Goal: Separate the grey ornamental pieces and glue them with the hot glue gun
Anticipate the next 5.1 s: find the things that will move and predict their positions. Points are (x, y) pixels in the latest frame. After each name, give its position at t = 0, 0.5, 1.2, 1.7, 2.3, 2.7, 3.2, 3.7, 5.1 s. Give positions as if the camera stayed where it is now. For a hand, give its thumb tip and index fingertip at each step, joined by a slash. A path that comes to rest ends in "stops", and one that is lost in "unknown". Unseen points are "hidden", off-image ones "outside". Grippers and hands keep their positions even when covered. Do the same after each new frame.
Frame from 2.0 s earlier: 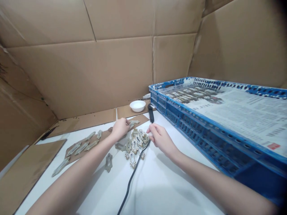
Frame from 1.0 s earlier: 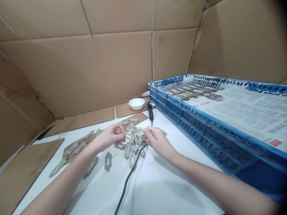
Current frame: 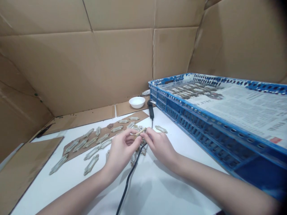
grey ornamental piece: (140, 132) (136, 129) (143, 120) (143, 121) stops
grey ornamental piece: hidden hidden hidden (142, 125) (137, 140) (137, 142) (137, 139) (138, 138) (128, 145)
left hand: (141, 138)/(141, 137) (136, 133)/(135, 135) (141, 120)/(140, 122) (143, 119)/(143, 122) (141, 143)/(141, 144) (139, 141)/(138, 142) (137, 138)/(136, 140) (138, 138)/(138, 138) (126, 148)/(129, 143)
right hand: (143, 134)/(146, 140) (148, 123)/(150, 134) (152, 118)/(149, 121) (149, 124)/(146, 126) (138, 137)/(143, 146) (138, 141)/(143, 149) (140, 138)/(144, 145) (140, 137)/(144, 143) (142, 135)/(144, 139)

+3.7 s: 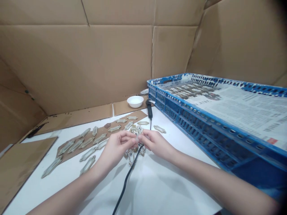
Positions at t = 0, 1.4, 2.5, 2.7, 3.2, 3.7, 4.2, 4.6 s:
grey ornamental piece: (137, 139) (126, 146) (135, 139) (134, 138) (135, 139) (135, 139) (137, 138) (134, 135)
left hand: (137, 139)/(137, 138) (124, 149)/(128, 144) (132, 141)/(133, 138) (132, 141)/(135, 135) (136, 140)/(139, 132) (138, 139)/(137, 137) (134, 137)/(134, 135) (132, 134)/(130, 133)
right hand: (139, 137)/(143, 144) (141, 135)/(142, 140) (138, 138)/(143, 143) (138, 138)/(143, 144) (141, 137)/(143, 142) (139, 140)/(141, 145) (142, 135)/(146, 140) (145, 128)/(149, 134)

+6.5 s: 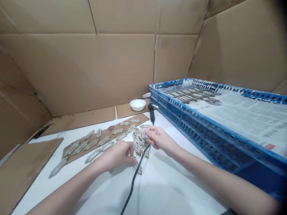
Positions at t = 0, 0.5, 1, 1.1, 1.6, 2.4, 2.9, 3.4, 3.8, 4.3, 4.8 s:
grey ornamental piece: (135, 162) (117, 133) (126, 135) (126, 135) (126, 133) (126, 135) (123, 133) (117, 128) (78, 136) (73, 167) (80, 166)
left hand: (136, 161)/(131, 156) (121, 131)/(115, 130) (127, 136)/(123, 136) (127, 136)/(123, 138) (126, 135)/(126, 130) (126, 136)/(126, 133) (122, 134)/(122, 131) (116, 128)/(119, 123) (80, 135)/(83, 134) (70, 165)/(73, 163) unknown
right hand: (144, 132)/(144, 136) (131, 127)/(131, 130) (131, 133)/(130, 137) (131, 133)/(130, 138) (130, 134)/(133, 139) (130, 136)/(132, 142) (134, 136)/(134, 143) (132, 124)/(133, 132) (129, 114)/(128, 123) (131, 119)/(128, 123) (135, 115)/(141, 115)

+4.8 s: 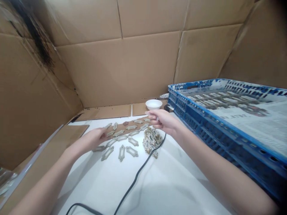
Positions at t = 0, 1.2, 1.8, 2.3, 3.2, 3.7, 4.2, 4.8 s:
grey ornamental piece: hidden (135, 136) (130, 135) (129, 134) (124, 132) (83, 155) (85, 155) (86, 154)
right hand: (148, 113)/(154, 115) (141, 117)/(147, 121) (132, 129)/(137, 132) (131, 130)/(137, 133) (143, 114)/(149, 120) (146, 114)/(152, 117) (148, 113)/(152, 115) (142, 120)/(147, 123)

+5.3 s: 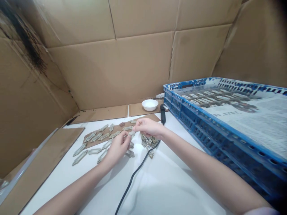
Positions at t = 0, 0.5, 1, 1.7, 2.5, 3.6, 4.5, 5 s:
grey ornamental piece: (131, 135) (129, 136) (129, 135) (130, 133) (88, 124) hidden (97, 129) (97, 129)
grey ornamental piece: hidden hidden hidden hidden hidden hidden (146, 133) (133, 131)
left hand: (132, 135)/(131, 140) (132, 139)/(132, 141) (132, 138)/(130, 144) (131, 136)/(132, 144) (89, 127)/(89, 128) (115, 123)/(115, 126) (151, 136)/(147, 132) (135, 132)/(136, 126)
right hand: (131, 129)/(138, 129) (129, 136)/(135, 134) (129, 139)/(135, 137) (128, 136)/(136, 133) (139, 126)/(138, 125) (141, 115)/(149, 120) (145, 113)/(151, 118) (139, 120)/(146, 124)

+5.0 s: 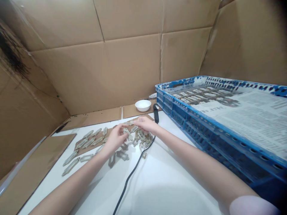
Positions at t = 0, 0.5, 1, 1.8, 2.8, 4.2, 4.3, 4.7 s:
grey ornamental piece: (127, 133) (126, 131) (126, 131) (134, 152) (137, 155) stops
grey ornamental piece: hidden hidden hidden hidden (135, 133) (129, 129) (129, 128) (135, 118)
left hand: (129, 134)/(130, 128) (130, 134)/(130, 126) (129, 134)/(131, 127) (133, 147)/(136, 147) (138, 137)/(134, 140) (130, 132)/(129, 127) (130, 132)/(129, 126) (128, 131)/(127, 128)
right hand: (132, 122)/(139, 125) (129, 132)/(135, 132) (130, 132)/(135, 133) (137, 123)/(138, 124) (134, 125)/(141, 127) (132, 129)/(137, 125) (131, 129)/(136, 124) (137, 122)/(142, 120)

